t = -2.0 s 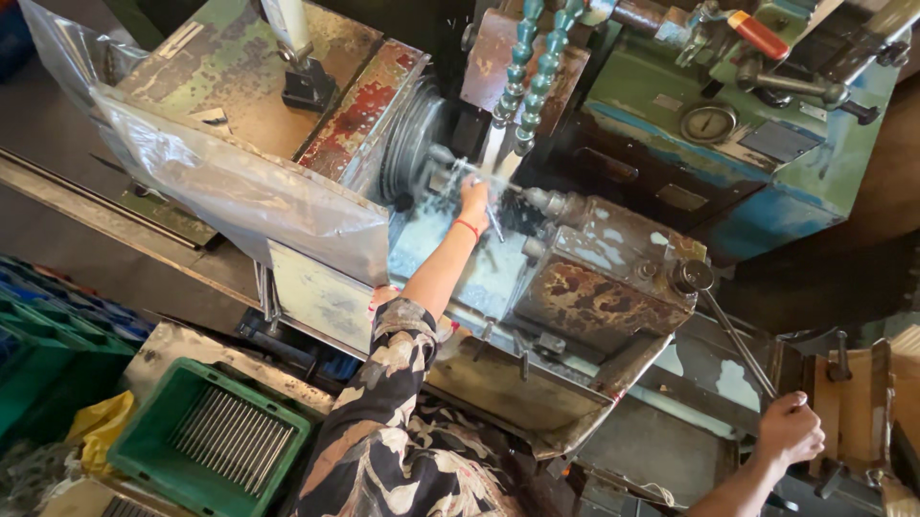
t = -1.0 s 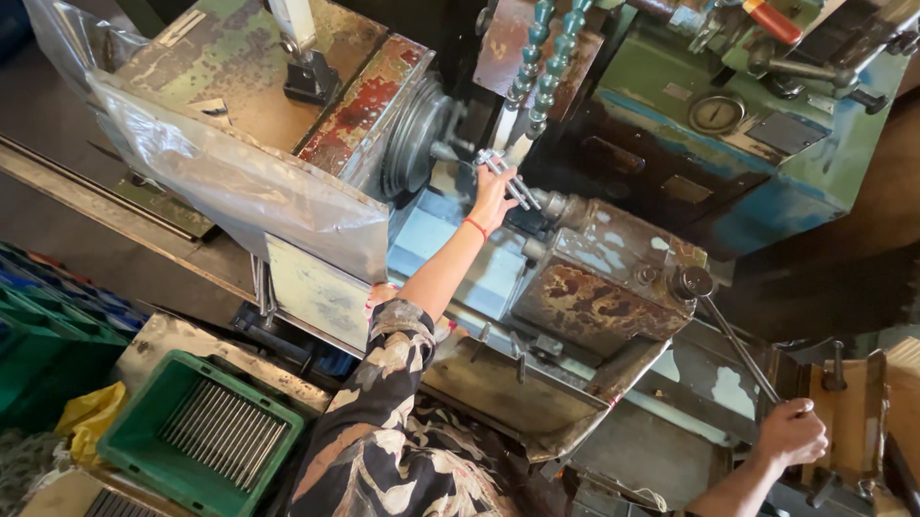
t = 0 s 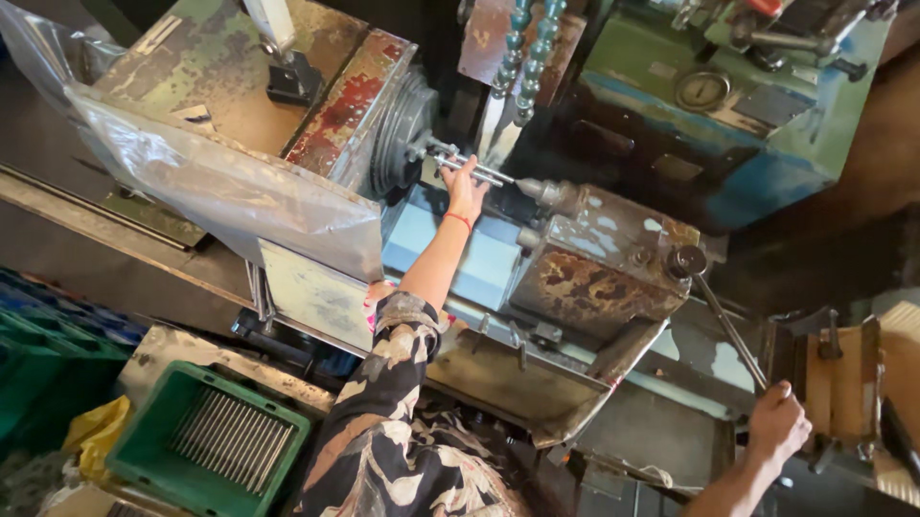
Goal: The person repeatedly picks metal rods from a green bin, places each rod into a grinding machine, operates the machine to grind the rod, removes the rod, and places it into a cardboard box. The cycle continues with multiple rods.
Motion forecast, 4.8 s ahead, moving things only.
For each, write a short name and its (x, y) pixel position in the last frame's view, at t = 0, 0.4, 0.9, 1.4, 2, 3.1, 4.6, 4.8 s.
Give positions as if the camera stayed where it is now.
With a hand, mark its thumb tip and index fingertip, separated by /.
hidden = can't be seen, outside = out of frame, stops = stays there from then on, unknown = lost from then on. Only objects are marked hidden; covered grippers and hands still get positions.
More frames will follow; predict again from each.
steel rod: (471, 172) (448, 168) (421, 281) (290, 390) (325, 387) (307, 416) (300, 370) (290, 398)
ring-shaped metal driving clamp: (443, 159) (441, 160) (413, 237) (325, 364) (282, 382) (262, 428) (254, 388) (246, 384)
metal snap gauge: hidden hidden hidden (549, 295) (356, 401) (341, 425) (446, 391) (572, 312)
left hand: (476, 146)/(454, 140) (472, 141)/(457, 145) (434, 246)/(430, 260) (336, 365)/(319, 373) (267, 369)/(270, 350) (237, 403)/(245, 394) (236, 368)/(238, 382) (265, 371)/(266, 383)
right hand: (788, 374)/(774, 395) (756, 429)/(754, 440) (612, 455)/(597, 460) (533, 293)/(554, 301) (351, 400)/(352, 408) (336, 429)/(351, 427) (445, 394)/(442, 395) (557, 302)/(572, 309)

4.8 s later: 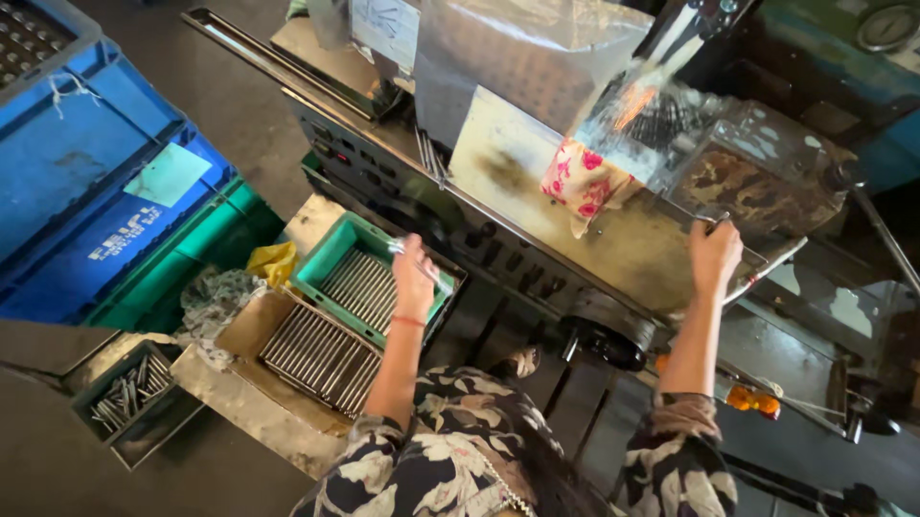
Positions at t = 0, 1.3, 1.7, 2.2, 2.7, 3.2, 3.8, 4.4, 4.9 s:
steel rod: (427, 270) (407, 278) (440, 284) (423, 318) (423, 318) (423, 318) hidden hidden hidden
steel rod: hidden hidden hidden hidden hidden (381, 385) (454, 305) (497, 278) (522, 253)
ring-shaped metal driving clamp: (397, 247) (404, 277) (444, 235) (531, 297) (524, 314) (518, 317) (466, 289) (512, 266) (534, 246)
left hand: (418, 237)/(416, 248) (423, 254)/(413, 276) (447, 279)/(438, 283) (392, 327)/(392, 327) (376, 371)/(373, 366) (377, 377)/(374, 375) (457, 304)/(453, 278) (520, 281)/(514, 258) (556, 257)/(547, 246)
right hand: (698, 210)/(710, 220) (442, 262)/(433, 266) (474, 243)/(473, 240) (561, 309)/(563, 307) (553, 323)/(555, 320) (545, 327)/(547, 321) (499, 295)/(495, 289) (545, 288)/(541, 281) (576, 264)/(558, 279)

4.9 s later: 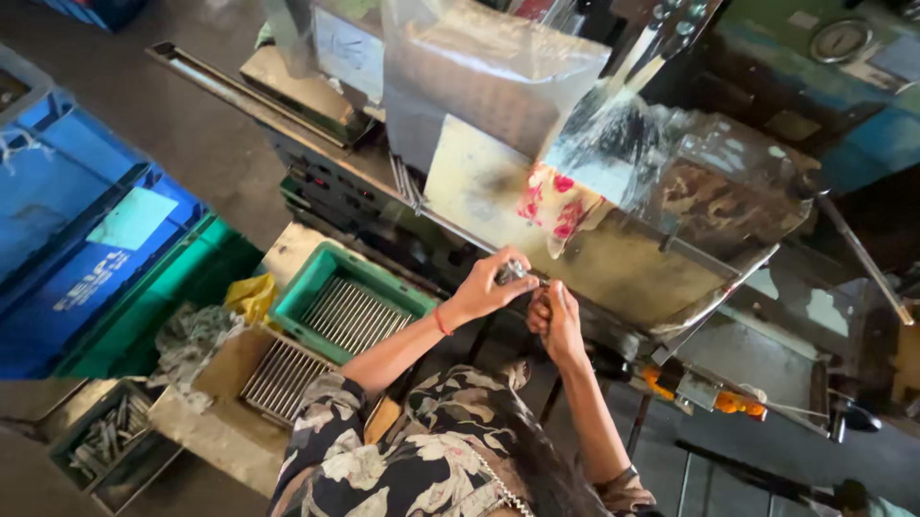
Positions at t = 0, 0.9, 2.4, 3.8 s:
steel rod: hidden hidden (598, 112) (614, 94)
steel rod: (503, 279) (579, 255) (594, 146) (628, 103)
ring-shaped metal driving clamp: (515, 270) (629, 223) (577, 114) (596, 54)
ring-shaped metal driving clamp: hidden hidden (571, 98) (588, 61)
left hand: (536, 282)/(527, 271) (647, 233)/(642, 231) (606, 99)/(596, 97) (617, 59)/(607, 78)
right hand: (558, 284)/(541, 300) (634, 272)/(624, 274) (881, 314)/(868, 342) (727, 400)/(704, 394)

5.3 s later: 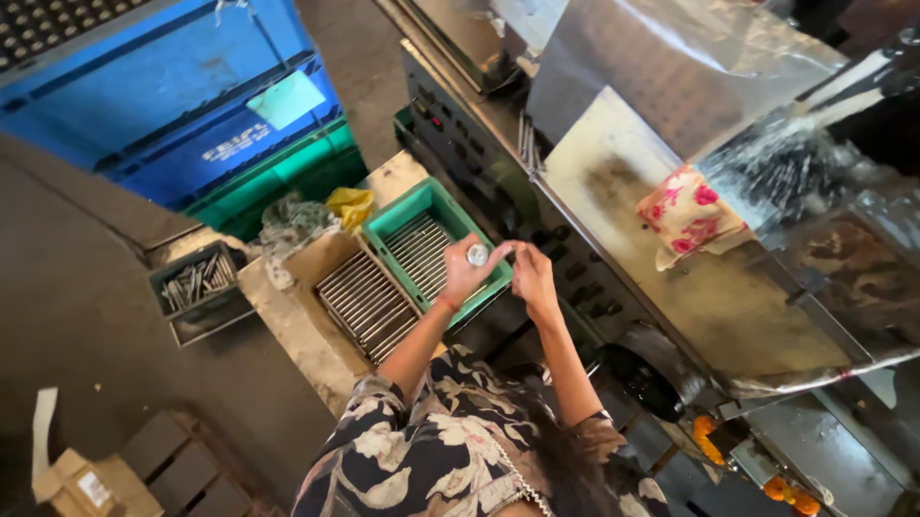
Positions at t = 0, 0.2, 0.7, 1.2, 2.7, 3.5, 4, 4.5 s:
steel rod: (477, 256) (462, 246) (480, 248) (469, 288) (439, 287) stops
steel rod: hidden hidden hidden hidden (522, 327) (526, 321) (534, 339) (535, 341)
ring-shaped metal driving clamp: (477, 254) (462, 246) (485, 231) (576, 292) (551, 290) (564, 289) (572, 311) (579, 306)
left hand: (502, 242)/(479, 257) (487, 229)/(469, 252) (496, 249)/(496, 261) (477, 286)/(482, 277) (551, 304)/(558, 288) (584, 307)/(575, 304) (594, 329)/(585, 323) (599, 320)/(587, 319)
right hand: (521, 245)/(506, 249) (505, 244)/(496, 243) (512, 239)/(512, 235) (600, 315)/(602, 309) (574, 317)/(576, 307) (585, 324)/(594, 319) (591, 349)/(595, 337) (595, 351)/(584, 364)

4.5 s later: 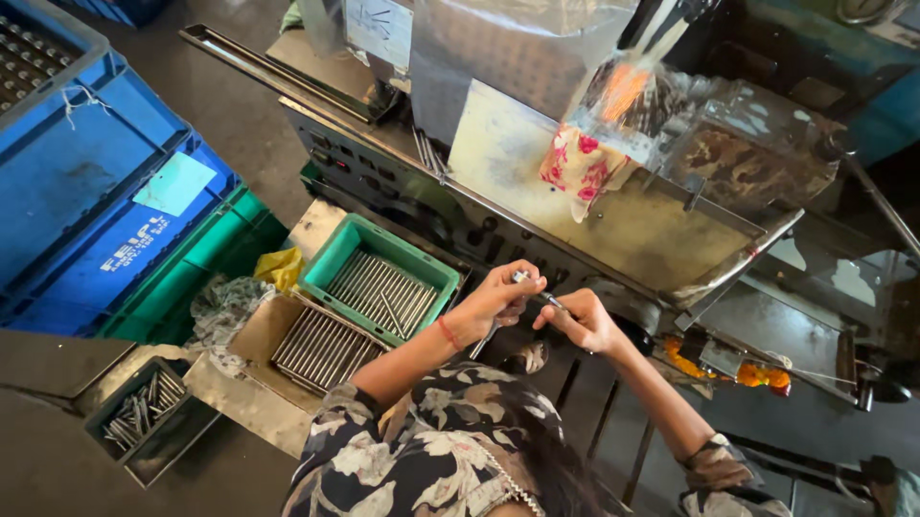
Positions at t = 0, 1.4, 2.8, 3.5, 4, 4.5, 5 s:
steel rod: (493, 323) (422, 342) (632, 111) (625, 117) (628, 110) (634, 108) (660, 72)
ring-shaped metal driving clamp: hidden hidden hidden hidden (595, 76) (601, 77) (613, 65)
ring-shaped metal driving clamp: (520, 277) (403, 323) hidden hidden hidden (627, 78) (641, 49)
left hand: (541, 282)/(531, 285) (402, 305)/(401, 324) (626, 68)/(606, 76) (623, 77)/(617, 78) (623, 75)/(616, 74) (630, 75)/(621, 76) (647, 65)/(632, 60)
right hand: (549, 311)/(545, 328) (507, 336)/(522, 354) (902, 253)/(908, 285) outside/(898, 299) outside/(902, 298) outside/(900, 302) outside/(907, 299)

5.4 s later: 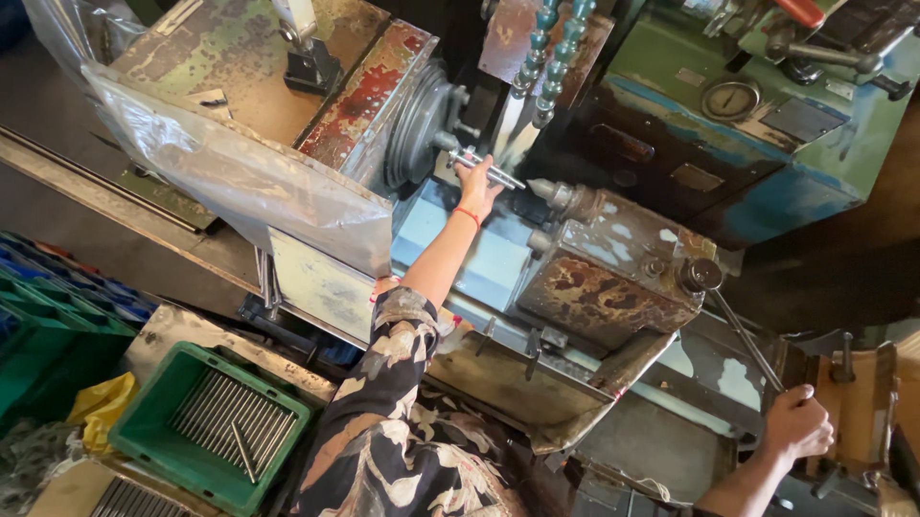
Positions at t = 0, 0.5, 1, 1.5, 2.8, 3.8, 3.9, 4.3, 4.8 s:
steel rod: (486, 172) (486, 176) (488, 164) (388, 272) (227, 413) (317, 419) (317, 429) (317, 429) hidden
ring-shaped metal driving clamp: (457, 158) (447, 172) (460, 149) (386, 259) (224, 414) (400, 413) (421, 432) (445, 463) (423, 474)
left hand: (494, 149)/(471, 141) (478, 141)/(470, 145) (484, 121)/(475, 130) (412, 266)/(412, 273) (246, 381)/(243, 414) (315, 407)/(314, 412) (297, 418)/(284, 411) (305, 402)/(310, 394) (332, 411)/(338, 401)
right hand: (814, 383)/(795, 398) (797, 395)/(779, 417) (698, 474)/(679, 485) (623, 472)/(609, 468) (252, 403)/(255, 395) (433, 429)/(432, 423) (455, 451)/(456, 442) (474, 487)/(475, 478) (448, 495)/(451, 486)

